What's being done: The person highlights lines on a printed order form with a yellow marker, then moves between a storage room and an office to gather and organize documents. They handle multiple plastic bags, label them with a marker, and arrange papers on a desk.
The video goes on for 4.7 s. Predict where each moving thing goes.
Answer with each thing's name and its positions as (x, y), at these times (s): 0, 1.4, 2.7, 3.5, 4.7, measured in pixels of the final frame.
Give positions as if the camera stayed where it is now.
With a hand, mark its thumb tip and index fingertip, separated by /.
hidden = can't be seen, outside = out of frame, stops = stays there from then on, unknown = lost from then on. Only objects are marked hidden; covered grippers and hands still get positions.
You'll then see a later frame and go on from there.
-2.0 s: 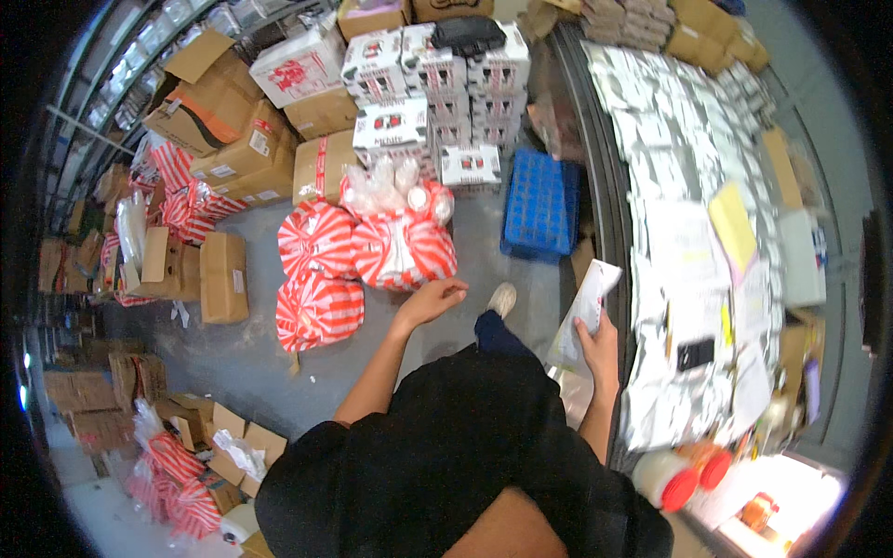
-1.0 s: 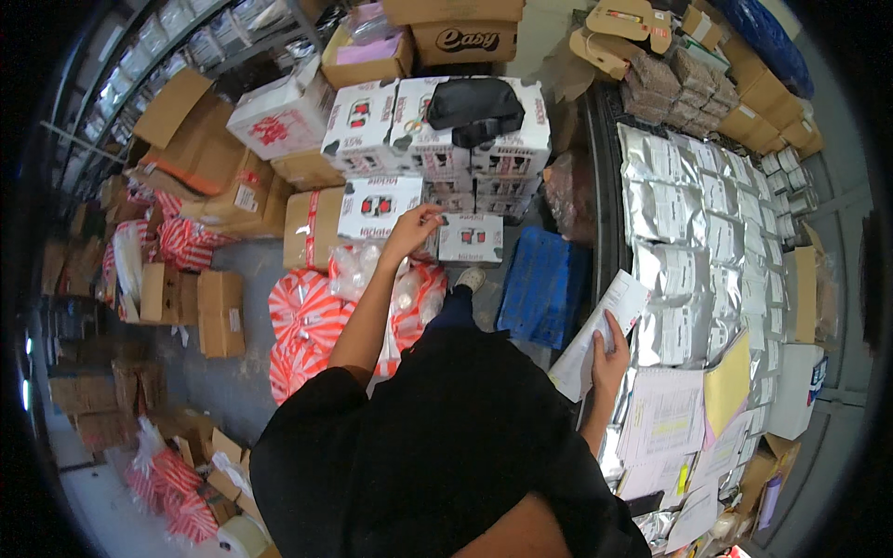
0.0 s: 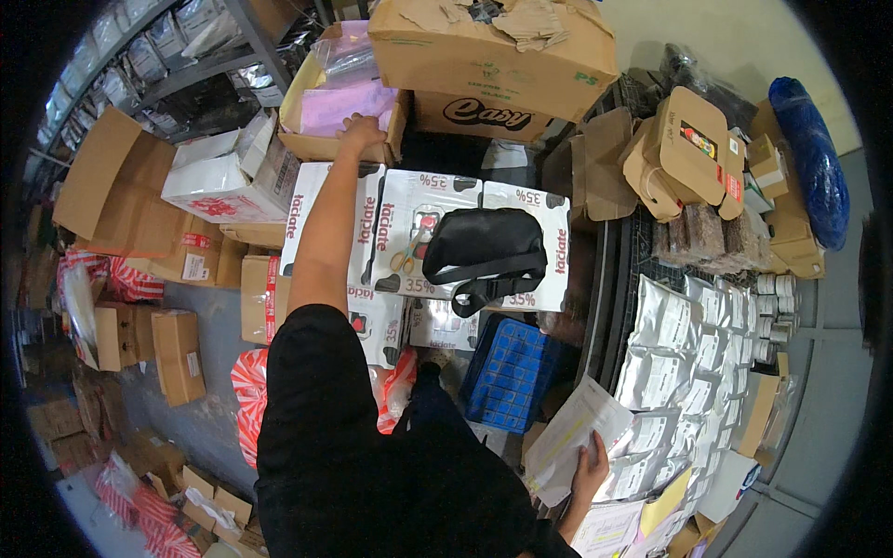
order form with yellow highlights: (573, 439) (577, 406) outside outside outside
white form with pink copy: (346, 109) (336, 73) outside outside outside
left hand: (382, 138)/(378, 127) (295, 51)/(301, 50) outside outside outside
right hand: (585, 452)/(597, 435) (588, 431)/(601, 414) outside outside outside

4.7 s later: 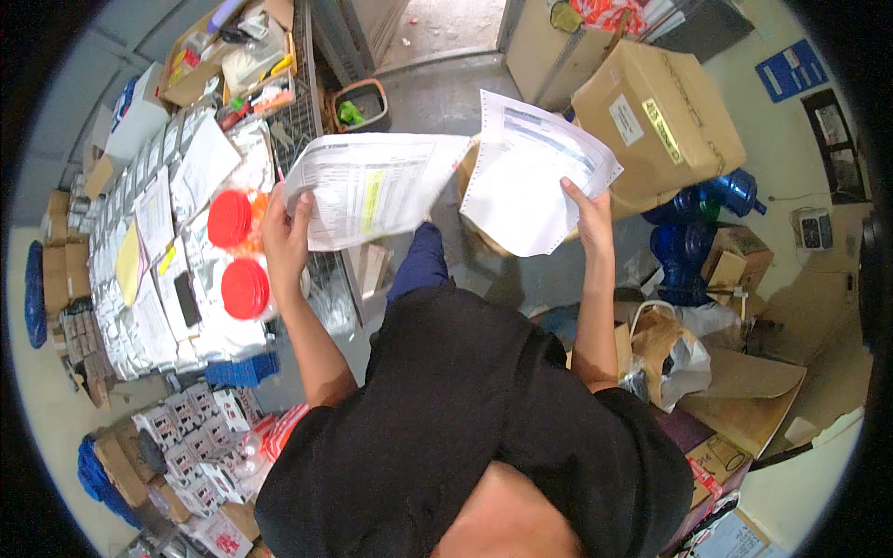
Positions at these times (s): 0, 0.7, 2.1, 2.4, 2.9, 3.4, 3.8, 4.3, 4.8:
order form with yellow highlights: (370, 188) (371, 19) outside outside hidden hidden hidden hidden hidden
white form with pink copy: (533, 174) (479, 27) outside outside outside outside outside outside (690, 5)
left hand: (306, 201)/(303, 190) (335, 20)/(323, 22) outside outside outside outside stops
right hand: (564, 181)/(571, 161) (475, 21)/(475, 19) outside outside outside outside outside outside (694, 10)/(697, 13)

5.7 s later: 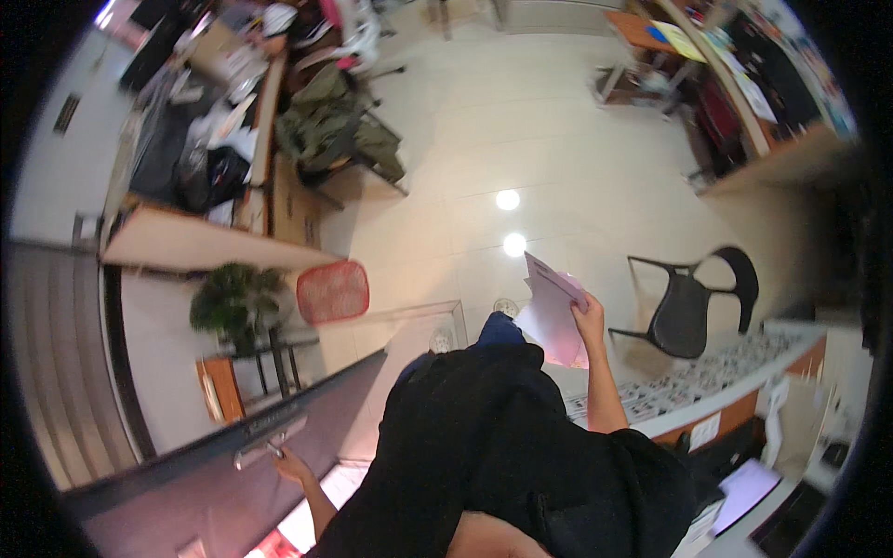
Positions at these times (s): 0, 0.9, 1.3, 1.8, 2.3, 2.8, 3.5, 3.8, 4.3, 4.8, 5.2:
order form with yellow highlights: hidden hidden hidden hidden (674, 144) (721, 141) (725, 61) (729, 63) (720, 59) (711, 55) (724, 56)
white form with pink copy: (555, 310) (451, 289) (411, 315) (475, 278) (632, 150) (712, 105) (742, 84) (750, 85) (734, 68) (731, 69) (741, 69)
dark gray door: (237, 488) outside outside (314, 522) hidden hidden hidden hidden hidden hidden hidden
clear glass paperweight: hidden hidden hidden hidden (680, 28) (680, 28) (680, 28) (680, 26) (666, 24) stops
left hand: (287, 441)/(277, 446) (392, 525)/(390, 517) outside (386, 478)/(388, 475) (574, 122)/(571, 123) (687, 78)/(680, 76) (706, 52)/(705, 54) (676, 35)/(672, 23) (658, 34)/(660, 24) (662, 26)/(660, 20) (665, 32)/(661, 26)
right hand: (577, 302)/(580, 291) (457, 277)/(450, 263) (420, 301)/(415, 289) (485, 257)/(486, 242) (676, 148)/(669, 148) (737, 121)/(732, 127) (758, 96)/(759, 104) (761, 90)/(763, 100) (747, 70)/(749, 82) (745, 70)/(747, 83) (752, 69)/(752, 80)

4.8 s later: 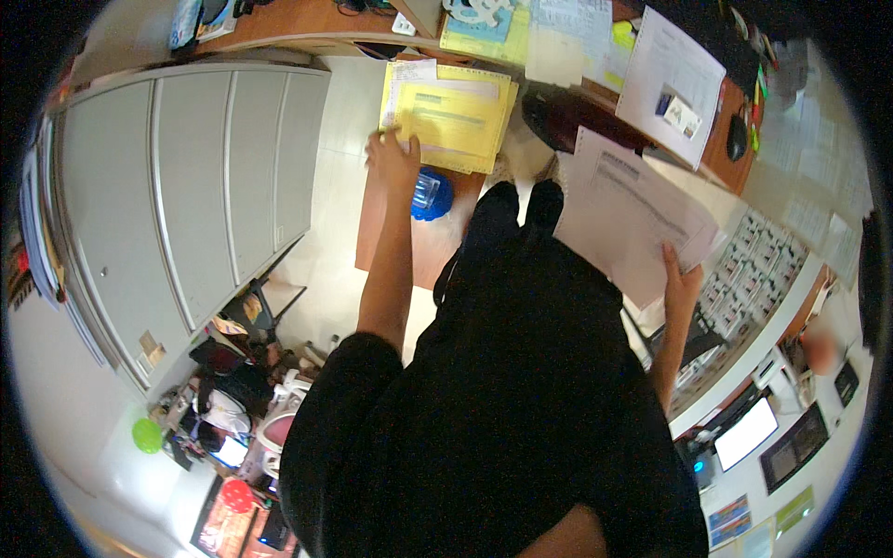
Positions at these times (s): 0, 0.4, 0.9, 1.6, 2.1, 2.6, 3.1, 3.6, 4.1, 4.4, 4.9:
order form with yellow highlights: (564, 170) (595, 169) (541, 156) (617, 175) (662, 190) (694, 215) (668, 178) (699, 241) (661, 171) (682, 186) (683, 265)
white form with pink copy: (631, 216) (654, 224) (634, 194) (616, 165) (540, 329) (611, 58) (657, 66) (675, 84) (682, 85) (686, 97) (686, 97)
clear glass paperweight: (424, 193) (424, 193) (424, 193) (424, 193) (424, 193) (424, 193) (424, 193) (424, 193) (424, 193) (424, 193) (406, 178)
yellow form sheet: (446, 120) (454, 109) (452, 103) (604, 48) (594, 167) (639, 70) (679, 104) hidden hidden hidden hidden
small white box: (678, 114) (678, 114) (678, 114) (678, 114) (678, 114) (678, 114) (664, 104) (723, 201) (675, 90) (687, 95) (687, 95)
left hand: (417, 142)/(395, 130) (419, 112)/(399, 108) (419, 109)/(403, 99) (586, 92)/(573, 69) (166, 75)/(186, 55) outside outside (631, 21)/(620, 5) (643, 37)/(637, 8) (573, 84)/(557, 57) (420, 171)/(377, 186)
right hand: (667, 244)/(673, 241) (686, 259)/(686, 254) (677, 230)/(677, 216) (668, 175)/(665, 156) (709, 216)/(742, 192) (745, 166)/(729, 150) (653, 124)/(668, 94) (705, 213)/(721, 192) (660, 107)/(680, 84) (709, 158)/(728, 139) (719, 244)/(732, 237)

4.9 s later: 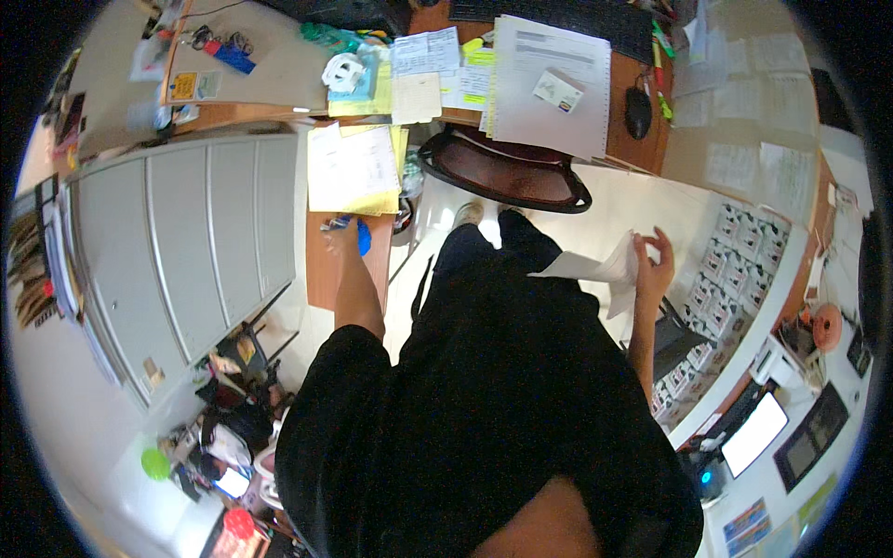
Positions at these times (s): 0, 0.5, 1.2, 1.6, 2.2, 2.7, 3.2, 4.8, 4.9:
order form with yellow highlights: (597, 269) (545, 343) (566, 445) (574, 499) (567, 521) (596, 522) (594, 535) (621, 529) (627, 526)
dark gray door: hidden (594, 555) (594, 555) (594, 555) (594, 555) (594, 555) outside outside outside
clear glass paperweight: (339, 223) (343, 153) hidden hidden hidden hidden hidden hidden hidden
left hand: (354, 215)/(322, 232) (369, 151)/(333, 142) (589, 367)/(596, 358) (591, 504)/(595, 497) (580, 527)/(586, 521) (600, 521)/(604, 515) (601, 533)/(605, 528) (631, 528)/(630, 525) (635, 526)/(634, 522)
right hand: (637, 239)/(655, 228) (583, 336)/(588, 330) (565, 473)/(574, 464) (538, 511)/(554, 504) (553, 521)/(550, 519) (606, 528)/(608, 520) (627, 512)/(626, 515) (583, 519)/(579, 518) (589, 520)/(585, 519)

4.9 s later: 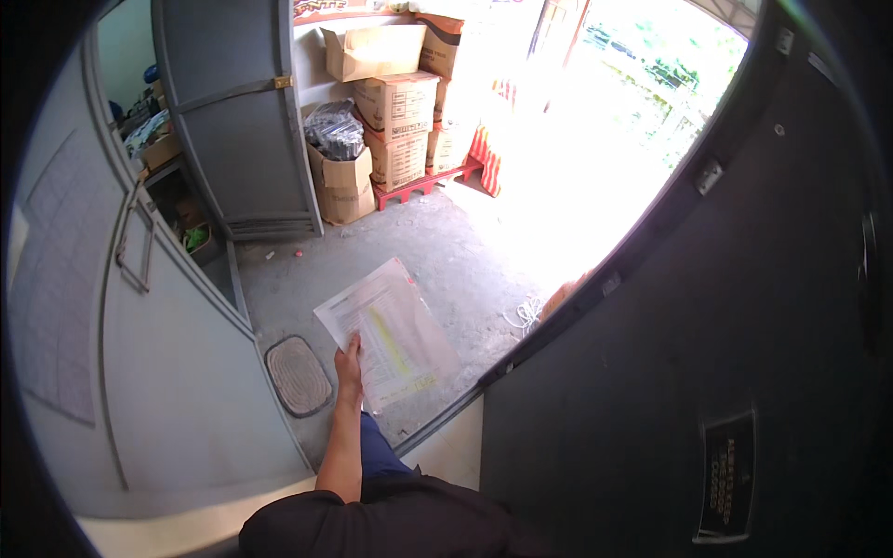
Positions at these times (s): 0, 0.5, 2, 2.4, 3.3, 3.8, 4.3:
order form with yellow highlights: (386, 335) (339, 279) (193, 186) (148, 199) (101, 192) (119, 169) (161, 138)
dark gray door: (698, 377) (643, 402) hidden hidden hidden hidden (144, 127)
left hand: (358, 336)/(362, 332) (314, 274)/(321, 274) (177, 183)/(178, 192) (142, 207)/(142, 216) (90, 203)/(92, 208) (108, 175)/(111, 176) (156, 132)/(161, 133)
right hand: (485, 415)/(495, 408) (452, 359)/(464, 360) (215, 164)/(216, 176) (159, 183)/(159, 187) (110, 174)/(112, 177) (129, 157)/(131, 158) (168, 135)/(173, 136)

